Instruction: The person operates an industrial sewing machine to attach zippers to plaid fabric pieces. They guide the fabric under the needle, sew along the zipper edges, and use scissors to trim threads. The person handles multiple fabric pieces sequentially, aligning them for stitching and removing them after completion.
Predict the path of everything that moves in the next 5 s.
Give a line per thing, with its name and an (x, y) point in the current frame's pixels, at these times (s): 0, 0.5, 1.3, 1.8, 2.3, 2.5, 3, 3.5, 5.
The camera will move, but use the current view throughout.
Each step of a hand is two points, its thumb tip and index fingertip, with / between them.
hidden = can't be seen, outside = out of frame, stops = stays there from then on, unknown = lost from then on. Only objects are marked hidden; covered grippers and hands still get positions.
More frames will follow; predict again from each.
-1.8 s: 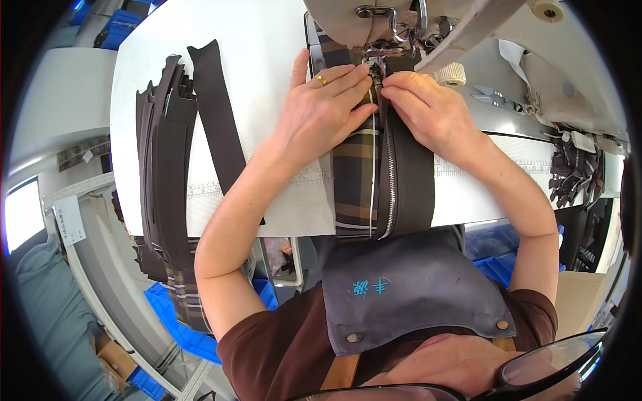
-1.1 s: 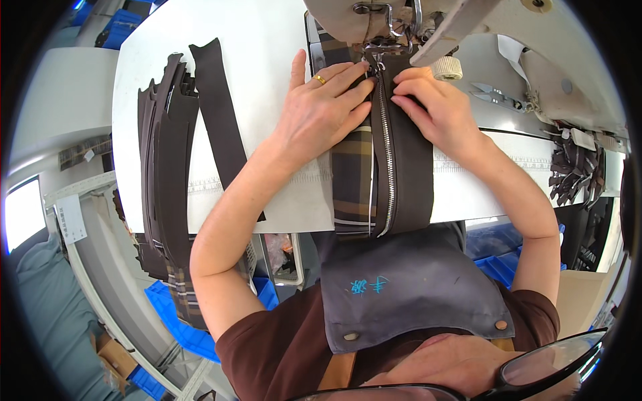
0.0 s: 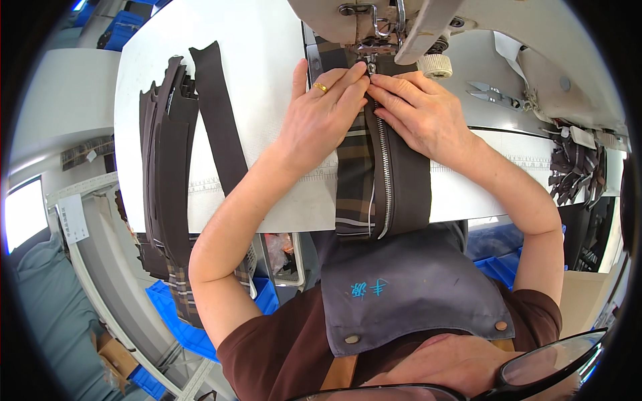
dark brown fabric strip: (221, 125) (231, 160) (306, 201) (302, 207) (306, 202) (314, 218) (318, 211) (348, 161) (344, 158)
left hand: (356, 99)/(362, 82) (256, 70)/(254, 46) (279, 199)/(303, 161) (315, 138)/(319, 124) (292, 140)/(287, 119) (298, 230)/(319, 181) (305, 182)/(319, 158) (341, 101)/(362, 82) (341, 106)/(360, 85)

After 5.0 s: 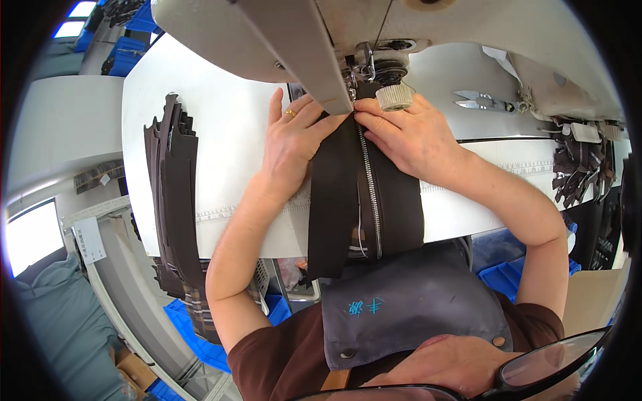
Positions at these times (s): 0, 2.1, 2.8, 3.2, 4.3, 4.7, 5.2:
left hand: (329, 132)/(345, 110) (331, 130)/(352, 104) (316, 129)/(353, 103) (313, 128)/(352, 100) (336, 130)/(353, 101) unknown

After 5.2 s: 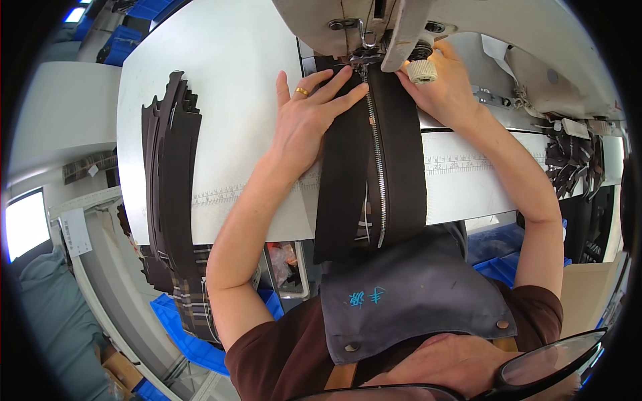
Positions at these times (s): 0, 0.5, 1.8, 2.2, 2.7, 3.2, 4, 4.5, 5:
left hand: (345, 114)/(364, 87) (342, 111)/(364, 87) (342, 107)/(365, 86) (344, 114)/(365, 88) (337, 113)/(368, 94) (335, 108)/(364, 89) (336, 107)/(362, 89) (331, 110)/(365, 92) (332, 114)/(365, 97)
right hand: (405, 71)/(404, 68) (395, 88)/(398, 81) (383, 66)/(388, 67) (404, 74)/(374, 65) (404, 75)/(376, 67) (403, 71)/(383, 66) (421, 36)/(422, 51) (426, 36)/(425, 49) (389, 101)/(373, 79)

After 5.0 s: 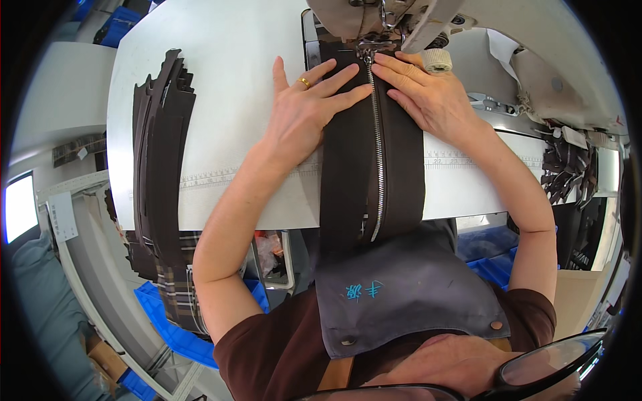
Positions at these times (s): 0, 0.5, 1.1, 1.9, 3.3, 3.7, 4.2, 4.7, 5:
plaid fabric panel with zipper: (383, 151) (382, 148) (382, 143) (384, 133) (379, 142) stops
dark brown fabric strip: (347, 152) (345, 149) (345, 145) (349, 141) (342, 143) (349, 142) (350, 139) (349, 126) (351, 142)
left hand: (332, 101)/(367, 86) (323, 92)/(363, 78) (319, 89)/(362, 73) (352, 142)/(369, 128) (335, 201)/(361, 186) (344, 201)/(364, 186) (347, 199)/(366, 187) (334, 159)/(366, 153) (349, 78)/(382, 72)
right hand: (391, 93)/(377, 69) (392, 86)/(378, 62) (405, 84)/(377, 59) (416, 100)/(407, 82) (395, 203)/(381, 183) (392, 219)/(381, 198) (393, 222)/(382, 200) (392, 224)/(376, 199) (392, 226)/(376, 201)

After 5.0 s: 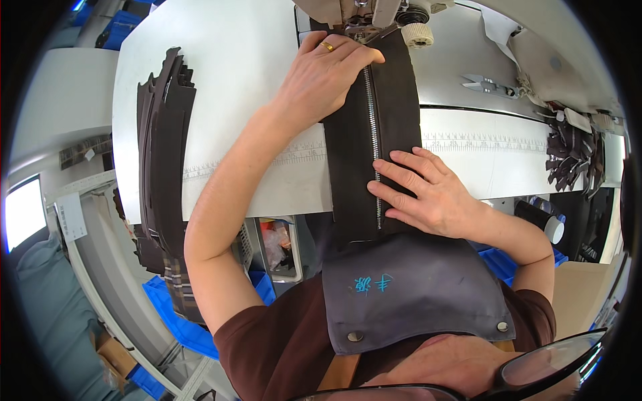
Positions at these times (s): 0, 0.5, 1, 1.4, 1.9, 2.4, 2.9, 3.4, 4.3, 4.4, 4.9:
plaid fabric panel with zipper: (377, 125) (378, 129) (377, 120) (375, 101) (374, 89) (373, 115) (371, 108) (371, 101) (371, 103) (370, 103) (354, 93)
dark brown fabric strip: (348, 127) (349, 129) (348, 121) (349, 111) (348, 109) (331, 45) (330, 42) (331, 37) (331, 36) (330, 36) hidden
left hand: (344, 65)/(376, 57) (346, 88)/(349, 67) (348, 85)/(351, 64) (351, 92)/(355, 67) (353, 93)/(354, 64) (353, 90)/(355, 62) (348, 80)/(356, 61) (349, 74)/(352, 55) (348, 69)/(350, 56) (350, 69)/(350, 56) (348, 58)/(349, 50)
right hand: (393, 212)/(375, 186) (394, 215)/(378, 193) (395, 210)/(379, 187) (394, 204)/(377, 175) (400, 167)/(376, 145) (396, 119)/(371, 101) (389, 82)/(367, 66) (384, 61)/(379, 51) (379, 80)/(382, 71) (366, 66)/(367, 57) (375, 124)/(368, 97)

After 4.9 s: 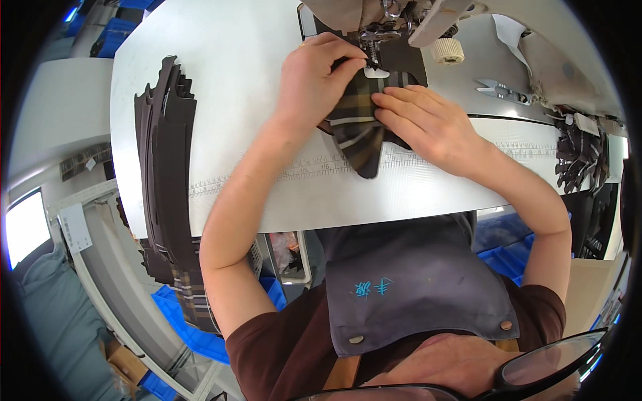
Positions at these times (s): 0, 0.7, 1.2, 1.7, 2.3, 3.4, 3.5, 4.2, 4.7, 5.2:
plaid fabric panel with zipper: (366, 100) (367, 97) (367, 99) (382, 110) (378, 102) (379, 97) (379, 97) (379, 96) (314, 75) (298, 151)
dark brown fabric strip: hidden hidden (350, 45) (339, 41) hidden hidden hidden hidden (278, 89) (274, 165)
metal thread snips: (503, 92) (503, 92) (503, 92) (503, 92) (503, 92) (503, 92) (503, 92) (503, 92) (518, 79) (395, 174)
left hand: (358, 63)/(359, 55) (357, 60)/(358, 57) (358, 63)/(360, 59) (350, 77)/(365, 66) (340, 65)/(358, 57) (339, 61)/(358, 52) (339, 63)/(358, 54) (328, 62)/(338, 49) (342, 110)/(343, 103) (341, 222)/(341, 217)
right hand: (388, 133)/(381, 106) (397, 121)/(392, 110) (400, 121)/(392, 110) (405, 92)/(382, 75) (407, 78)/(376, 57) (405, 70)/(374, 52) (406, 71)/(375, 53) (484, 94)/(476, 63) (509, 76)/(513, 69) (412, 156)/(407, 144)

